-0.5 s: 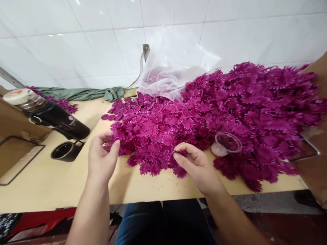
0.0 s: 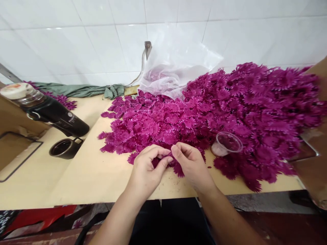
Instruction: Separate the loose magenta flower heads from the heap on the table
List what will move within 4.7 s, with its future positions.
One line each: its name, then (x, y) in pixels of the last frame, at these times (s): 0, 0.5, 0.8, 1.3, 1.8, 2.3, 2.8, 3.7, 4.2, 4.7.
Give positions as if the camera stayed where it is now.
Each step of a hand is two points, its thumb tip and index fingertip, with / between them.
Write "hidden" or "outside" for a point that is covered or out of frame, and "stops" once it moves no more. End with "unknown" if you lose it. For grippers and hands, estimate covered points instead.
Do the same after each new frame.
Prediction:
small stack of magenta flower heads: (168, 154) (167, 152) (170, 173) (162, 151) (153, 150) (151, 147) (146, 145) (140, 148) (137, 148) (145, 149)
left hand: (170, 156)/(173, 156) (166, 150)/(166, 152) (135, 134)/(130, 139) (158, 145)/(163, 148) (157, 148)/(152, 150) (155, 144)/(149, 155) (150, 141)/(144, 154) (145, 143)/(138, 151) (142, 145)/(135, 150) (150, 145)/(142, 159)
right hand: (170, 148)/(177, 160) (167, 152)/(178, 164) (173, 165)/(185, 178) (166, 147)/(165, 139) (207, 154)/(211, 143) (219, 165)/(224, 159) (219, 154)/(222, 156) (218, 152)/(224, 148) (220, 141)/(213, 128) (219, 139)/(218, 134)

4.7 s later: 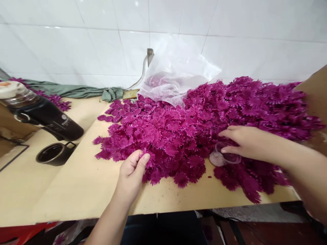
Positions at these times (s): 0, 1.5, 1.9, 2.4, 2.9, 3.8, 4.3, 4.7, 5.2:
small stack of magenta flower heads: (146, 158) (153, 165) (160, 150) (164, 144) hidden hidden hidden hidden hidden
left hand: (152, 153)/(142, 168) (149, 147)/(159, 153) (161, 153)/(164, 148) (121, 133)/(119, 138) (114, 136)/(116, 132) (121, 144)/(129, 141) (123, 145)/(130, 142) (126, 147)/(133, 142) (127, 147)/(133, 143)
right hand: (219, 148)/(218, 143) (154, 173)/(135, 160) (164, 144)/(173, 153) (159, 144)/(179, 156) (158, 110)/(157, 111) unknown

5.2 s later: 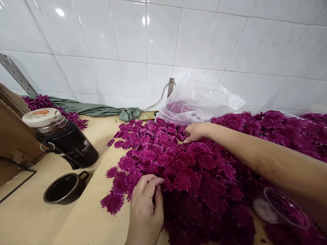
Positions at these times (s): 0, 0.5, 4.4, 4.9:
pile of flat magenta flower heads: (149, 137) (149, 138) (142, 141) hidden
left hand: (157, 188)/(163, 183) (155, 189)/(163, 184) (175, 201)/(175, 172) (177, 201)/(175, 174)
right hand: (184, 145)/(188, 140) (182, 156)/(186, 136) (166, 130)/(173, 136) unknown

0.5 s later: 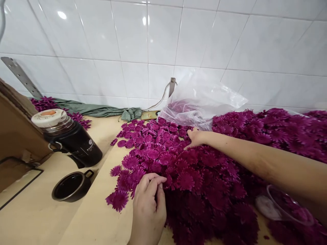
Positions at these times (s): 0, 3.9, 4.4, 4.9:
pile of flat magenta flower heads: (152, 137) (145, 140) hidden hidden
left hand: (159, 186)/(167, 181) (178, 198)/(178, 170) (180, 198)/(178, 172) (181, 198)/(178, 174)
right hand: (185, 154)/(189, 135) (168, 129)/(175, 135) unknown

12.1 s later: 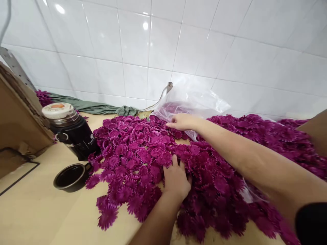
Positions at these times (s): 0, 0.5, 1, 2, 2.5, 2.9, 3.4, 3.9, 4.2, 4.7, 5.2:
pile of flat magenta flower heads: (130, 140) (137, 144) (143, 149) (137, 153) (135, 149) (135, 149) (137, 144) stops
handful of magenta flower heads: hidden hidden hidden hidden hidden (123, 192) (132, 190) (201, 131) (199, 155) (195, 145) (238, 127)
magenta flower head: hidden hidden hidden hidden hidden hidden hidden hidden hidden (179, 165) (160, 170)
left hand: (188, 175)/(182, 161) (191, 166)/(186, 157) (191, 164)/(184, 147) (140, 202)/(135, 186) (124, 192)/(112, 178) (121, 187)/(108, 174) (136, 198)/(138, 187) (146, 202)/(146, 194) (194, 178)/(191, 172) (189, 159)/(175, 161) (166, 164)/(156, 166)
right hand: (165, 128)/(170, 128) (212, 228)/(201, 202) (200, 188)/(195, 182) (147, 223)/(146, 176) (123, 239)/(132, 179) (119, 232)/(129, 175) (137, 194)/(131, 187) (194, 138)/(190, 135) (196, 141)/(192, 143) (186, 136)/(189, 141) (231, 132)/(237, 122)

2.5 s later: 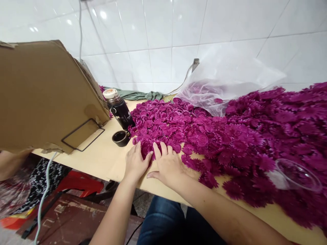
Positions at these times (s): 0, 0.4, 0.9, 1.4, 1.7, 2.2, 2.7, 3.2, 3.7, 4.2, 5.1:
handful of magenta flower heads: hidden (149, 151) (155, 150) (219, 105) (215, 128) (213, 119) (284, 100) hidden hidden hidden hidden
magenta flower head: hidden hidden hidden hidden hidden (191, 134) (175, 137) (158, 135) (164, 137) (169, 140) hidden
round magenta flower head: hidden hidden hidden (171, 170) (171, 170) (171, 170) (171, 170) (171, 170) (171, 170) (171, 170) (200, 149)
left hand: (150, 151)/(142, 142) (147, 147)/(139, 139) (157, 155)/(159, 149) (163, 158)/(164, 155) (204, 145)/(203, 142) (200, 128)/(188, 132) (179, 132)/(173, 135) (162, 132)/(160, 133) unknown
right hand: (148, 175)/(154, 143) (146, 172)/(153, 141) (158, 154)/(154, 149) (210, 111)/(208, 110) (212, 114)/(209, 118) (203, 111)/(206, 116) (270, 107)/(286, 93) (235, 112)/(229, 115) (262, 171)/(250, 170) (276, 163)/(267, 163) (197, 145)/(202, 155)

